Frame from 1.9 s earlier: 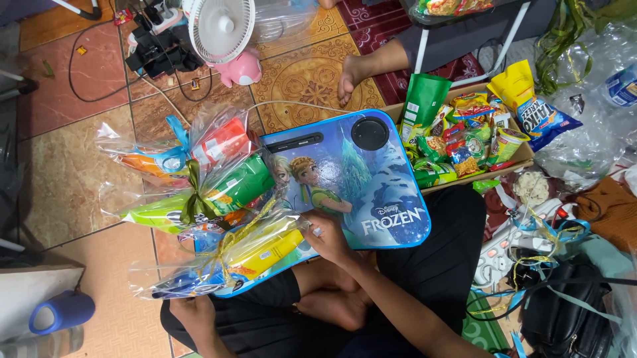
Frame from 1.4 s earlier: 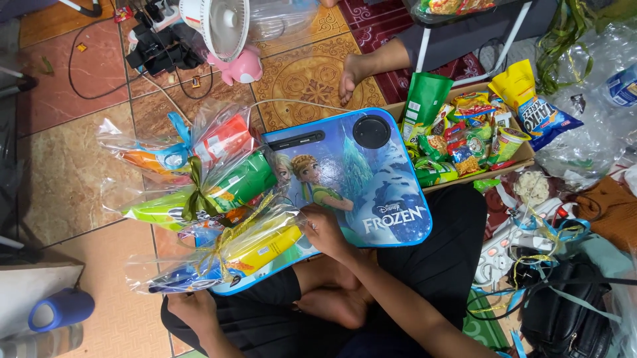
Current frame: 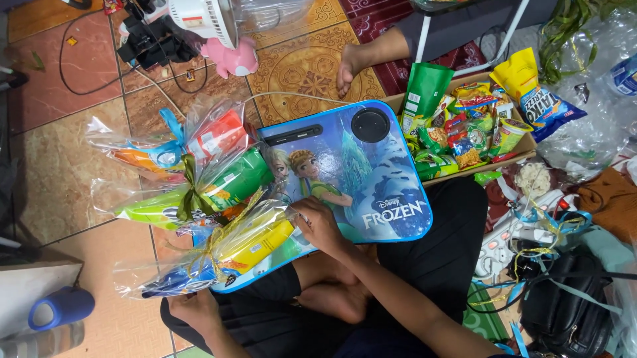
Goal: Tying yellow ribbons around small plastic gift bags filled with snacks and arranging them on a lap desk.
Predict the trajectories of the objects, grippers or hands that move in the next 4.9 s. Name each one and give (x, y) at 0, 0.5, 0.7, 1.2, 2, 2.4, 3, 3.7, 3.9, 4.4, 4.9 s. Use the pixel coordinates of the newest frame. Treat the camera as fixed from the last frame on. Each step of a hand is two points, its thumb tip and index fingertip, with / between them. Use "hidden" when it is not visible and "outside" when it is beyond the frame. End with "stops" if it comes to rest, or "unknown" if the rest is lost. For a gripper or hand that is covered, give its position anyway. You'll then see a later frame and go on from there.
left hand: (197, 269)/(187, 270) (201, 271)/(190, 267) (201, 269)/(190, 266) (201, 272)/(191, 270) (194, 276)/(192, 279) (199, 274)/(186, 271) (203, 278)/(192, 273) (199, 280)/(188, 274) (201, 279)/(189, 272) (192, 277)/(194, 283) (189, 272)/(185, 268)

